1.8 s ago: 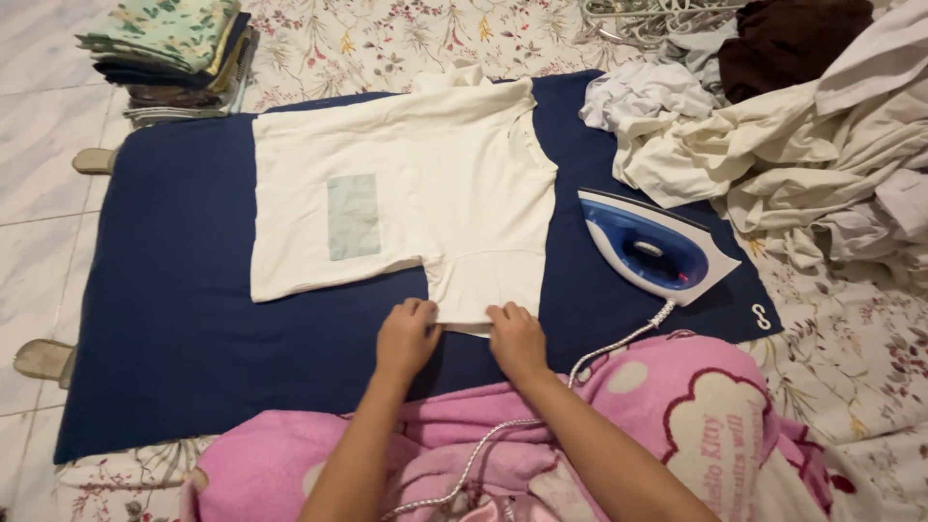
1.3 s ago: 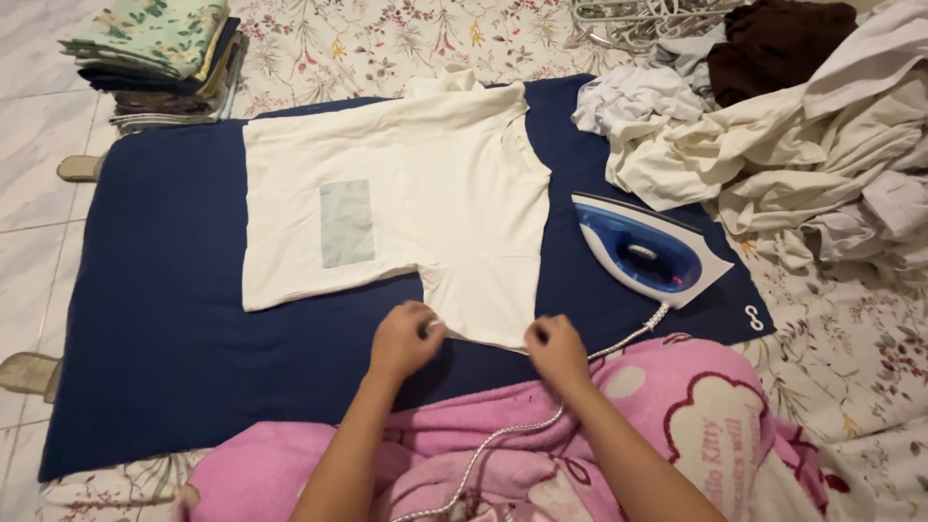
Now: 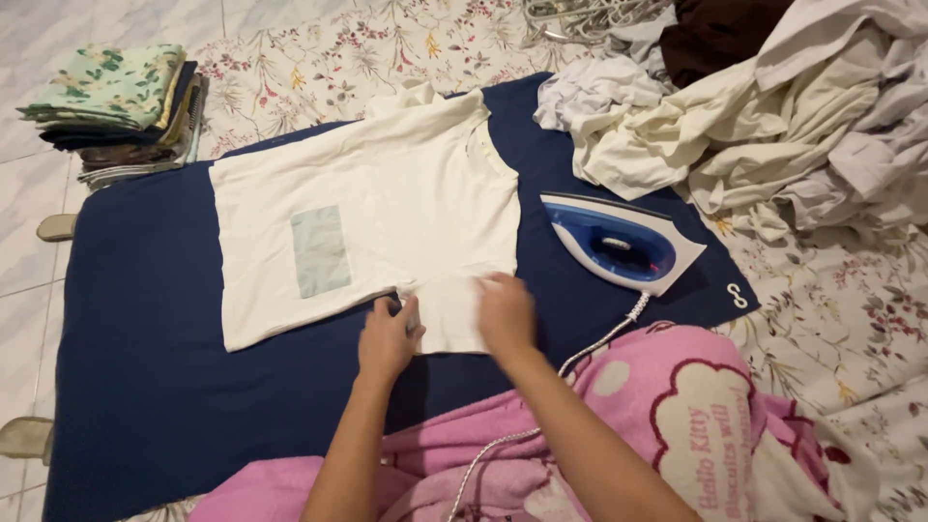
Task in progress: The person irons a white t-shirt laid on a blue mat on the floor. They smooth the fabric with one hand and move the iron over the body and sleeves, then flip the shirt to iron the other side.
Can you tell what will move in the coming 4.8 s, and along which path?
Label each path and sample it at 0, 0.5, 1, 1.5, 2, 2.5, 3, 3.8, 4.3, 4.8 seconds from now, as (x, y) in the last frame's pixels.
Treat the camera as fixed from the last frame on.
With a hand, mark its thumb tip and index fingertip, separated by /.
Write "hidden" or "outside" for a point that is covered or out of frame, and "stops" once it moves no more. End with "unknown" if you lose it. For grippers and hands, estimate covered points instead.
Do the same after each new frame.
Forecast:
blue and white corded iron: (621, 244) (621, 244) (621, 244) (621, 244) (629, 248) (544, 266) (478, 294) (473, 301) (472, 305) (473, 311)
left hand: (420, 332)/(414, 300) (425, 345)/(409, 298) (434, 346)/(427, 328) (518, 359)/(521, 354) (399, 334)/(393, 341) (409, 310)/(396, 308) (399, 310)/(380, 310) (402, 337)/(382, 324) stops
right hand: (484, 296)/(481, 287) (492, 312)/(504, 276) (529, 283)/(538, 283) (516, 266)/(524, 273) (586, 286)/(599, 265) (552, 266)/(548, 238) (496, 291)/(484, 280) (490, 298)/(477, 289) (489, 304)/(477, 296) (488, 314)/(477, 305)

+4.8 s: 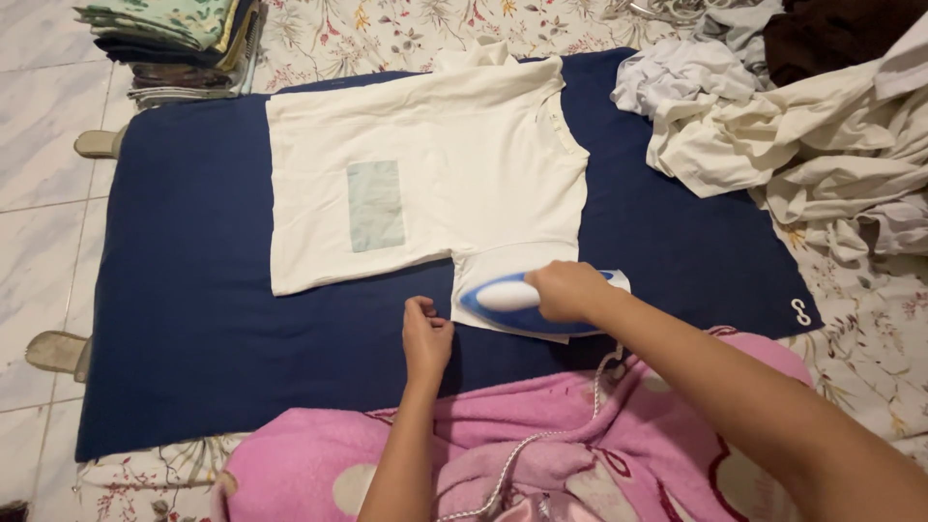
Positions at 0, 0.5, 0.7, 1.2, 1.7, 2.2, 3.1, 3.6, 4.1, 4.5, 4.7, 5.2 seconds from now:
blue and white corded iron: (539, 302) (533, 288) (539, 283) (561, 309) (626, 285) (627, 316) (529, 236) (480, 207) (470, 222) (447, 209) (424, 209) (422, 212)
left hand: (445, 323)/(428, 304) (460, 322)/(434, 303) (459, 319)/(430, 305) (458, 323)/(432, 310) (458, 324)/(434, 311) (458, 325)/(436, 313) (419, 286)/(411, 247) (337, 265)/(330, 265) (309, 269)/(310, 277) (307, 282)/(305, 291) stops
right hand: (546, 305)/(534, 294) (543, 287)/(530, 275) (546, 284)/(534, 273) (572, 305)/(554, 295) (631, 283)/(616, 271) (641, 311)/(619, 305) (534, 247)/(538, 218) (483, 222)/(482, 196) (485, 235)/(480, 216) (448, 217)/(449, 188) (435, 226)/(424, 198) (438, 224)/(429, 201)

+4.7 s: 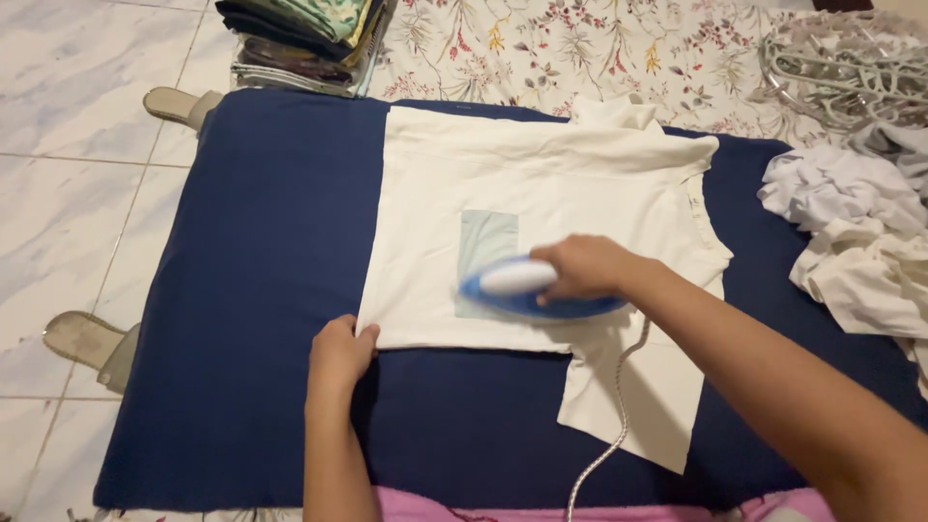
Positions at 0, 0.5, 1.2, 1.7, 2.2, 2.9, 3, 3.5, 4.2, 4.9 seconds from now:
blue and white corded iron: (542, 286) (540, 289) (504, 314) (473, 311) (474, 298) (446, 274) (441, 274) (451, 259) (649, 282) (591, 315)
left hand: (372, 325)/(364, 335) (371, 323)/(363, 331) (368, 332)/(347, 314) (370, 337)/(334, 303) (364, 343)/(328, 302) (363, 344)/(365, 315) (361, 344)/(361, 313) (357, 342)/(360, 306) (365, 339)/(352, 305) (358, 320)/(349, 323)
right hand: (545, 304)/(532, 265) (550, 304)/(540, 272) (516, 328)/(515, 299) (475, 325)/(478, 294) (476, 309)/(481, 280) (451, 283)/(455, 254) (441, 282)/(446, 253) (453, 264)/(459, 235) (643, 292)/(640, 263) (604, 336)/(596, 304)

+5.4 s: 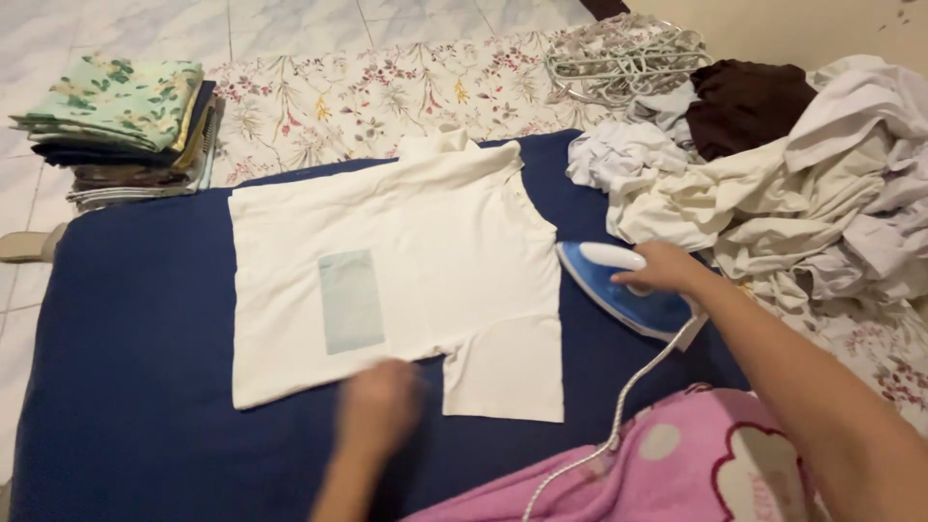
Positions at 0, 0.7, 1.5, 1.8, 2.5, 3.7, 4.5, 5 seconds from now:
white t-shirt with pale blue patch: (406, 276) (406, 276) (406, 276) (406, 276) (406, 262) (429, 311) (439, 313) (438, 323)
blue and white corded iron: (629, 289) (551, 304) (579, 288) (578, 276) (688, 311) stops
left hand: (412, 383)/(405, 379) (548, 428)/(545, 421) (422, 321)/(402, 293) (434, 343)/(415, 310) (275, 376)/(278, 360) (311, 485)/(309, 461) (533, 409)/(500, 401) (533, 419)/(511, 400)
right hand: (616, 283)/(631, 266) (543, 280)/(530, 257) (567, 261)/(561, 236) (568, 247)/(567, 223) (589, 323)/(569, 298) (608, 382)/(589, 368) (611, 414)/(604, 381) (634, 413)/(615, 394)

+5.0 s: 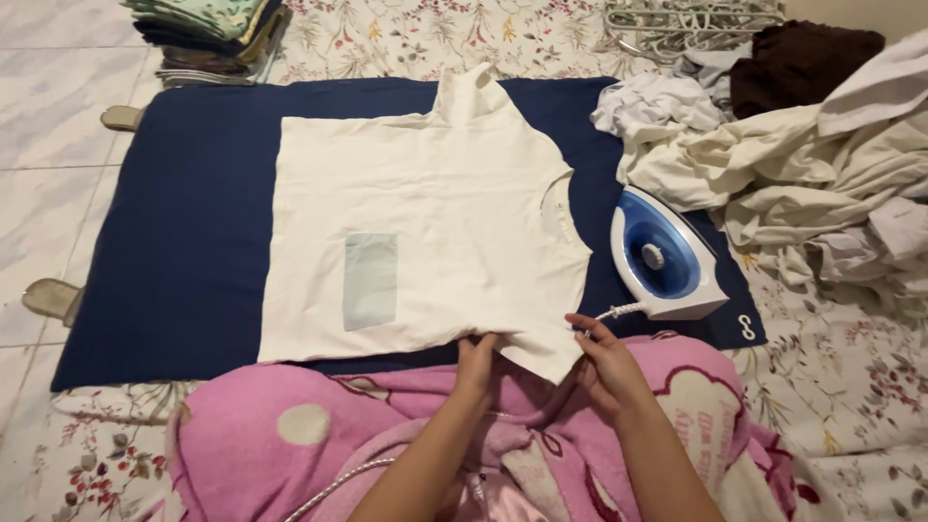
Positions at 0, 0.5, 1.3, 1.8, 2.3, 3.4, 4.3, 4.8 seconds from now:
white t-shirt with pale blue patch: (428, 236) (432, 229) (422, 227) (413, 231) (411, 219) (407, 225) (398, 224) (396, 217)
blue and white corded iron: (663, 257) (671, 248) (569, 264) (446, 254) (514, 244) (432, 221) (435, 214) (472, 208)
left hand: (496, 332)/(482, 318) (457, 383)/(443, 380) (290, 241)/(272, 248) (296, 233)/(280, 246) (292, 235)/(284, 245) (280, 243)/(270, 251) (275, 221)/(260, 232) (268, 210)/(264, 222)
right hand: (578, 331)/(567, 315) (627, 280)/(638, 253) (574, 265)/(571, 252) (439, 255)/(442, 234) (505, 241)/(508, 216) (411, 218)/(430, 205) (413, 209)/(429, 191) (454, 207)/(467, 187)

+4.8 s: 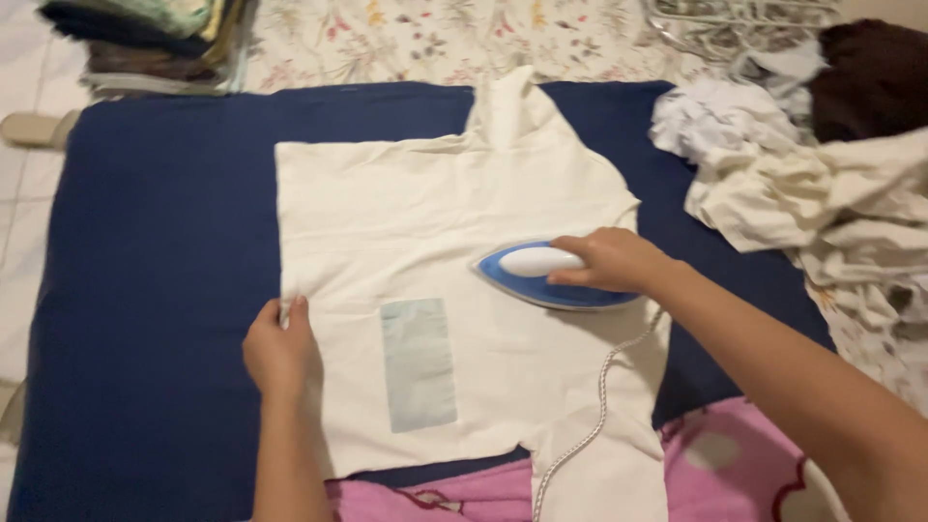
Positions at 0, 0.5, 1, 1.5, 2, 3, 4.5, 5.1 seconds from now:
blue and white corded iron: (558, 273) (391, 287) (401, 274) (389, 283) (441, 258) (434, 256) (333, 329) (433, 229)
left hand: (300, 297)/(290, 307) (315, 332)/(271, 314) (314, 341)/(269, 318) (311, 345)/(257, 323) (302, 336)/(270, 321) (263, 221)/(279, 252) (322, 466)/(306, 473) (306, 404)/(278, 394)
right hand: (553, 285)/(555, 250) (386, 305)/(390, 269) (406, 294)/(399, 255) (384, 303)/(383, 265) (432, 272)/(435, 234) (428, 269)/(406, 231) (373, 365)/(321, 345) (431, 248)/(420, 192)

